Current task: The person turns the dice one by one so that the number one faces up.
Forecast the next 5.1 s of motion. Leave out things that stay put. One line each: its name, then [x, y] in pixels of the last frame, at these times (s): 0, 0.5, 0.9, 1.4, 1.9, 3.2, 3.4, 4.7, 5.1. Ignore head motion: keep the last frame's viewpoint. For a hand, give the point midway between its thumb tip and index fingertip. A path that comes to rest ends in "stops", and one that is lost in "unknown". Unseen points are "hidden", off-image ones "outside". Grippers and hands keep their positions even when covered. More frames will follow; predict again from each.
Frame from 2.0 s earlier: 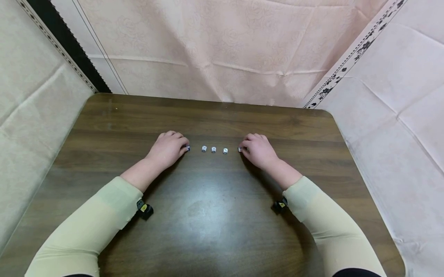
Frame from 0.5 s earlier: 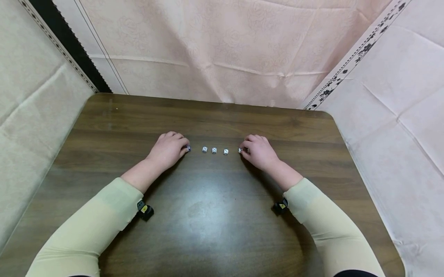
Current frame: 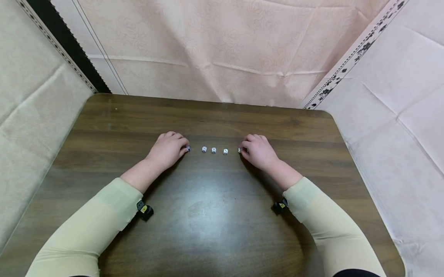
left hand: [186, 148] [186, 148] [186, 148] [187, 148] [187, 148] [189, 147] [190, 148] [196, 150] [196, 151]
right hand: [239, 150] [239, 149] [239, 148] [239, 149] [239, 149] [240, 149] [241, 149] [266, 150] [265, 150]

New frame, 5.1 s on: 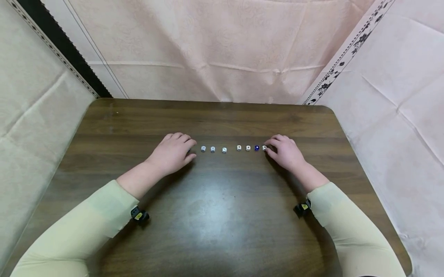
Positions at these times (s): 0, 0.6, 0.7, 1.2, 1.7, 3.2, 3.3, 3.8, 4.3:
left hand: [194, 150] [197, 151] [198, 151] [206, 150] [219, 148] [224, 149] stops

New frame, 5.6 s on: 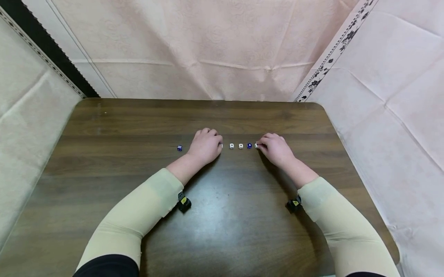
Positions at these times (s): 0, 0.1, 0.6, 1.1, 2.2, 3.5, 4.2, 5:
left hand: [220, 144] [220, 144] [220, 142] [220, 146] [221, 145] [221, 144] [202, 139] [201, 146]

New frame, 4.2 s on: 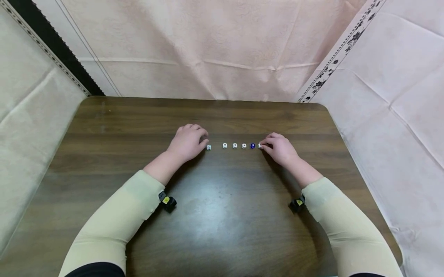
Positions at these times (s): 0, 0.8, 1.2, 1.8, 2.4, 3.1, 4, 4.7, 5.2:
left hand: [206, 139] [205, 145] [207, 147] [207, 148] [208, 143] stops

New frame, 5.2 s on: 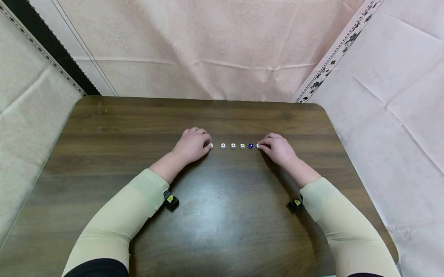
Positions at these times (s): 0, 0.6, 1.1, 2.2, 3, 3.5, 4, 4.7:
left hand: [209, 145] [209, 146] [209, 146] [212, 144] [211, 145] [203, 145] [194, 146] [196, 146]

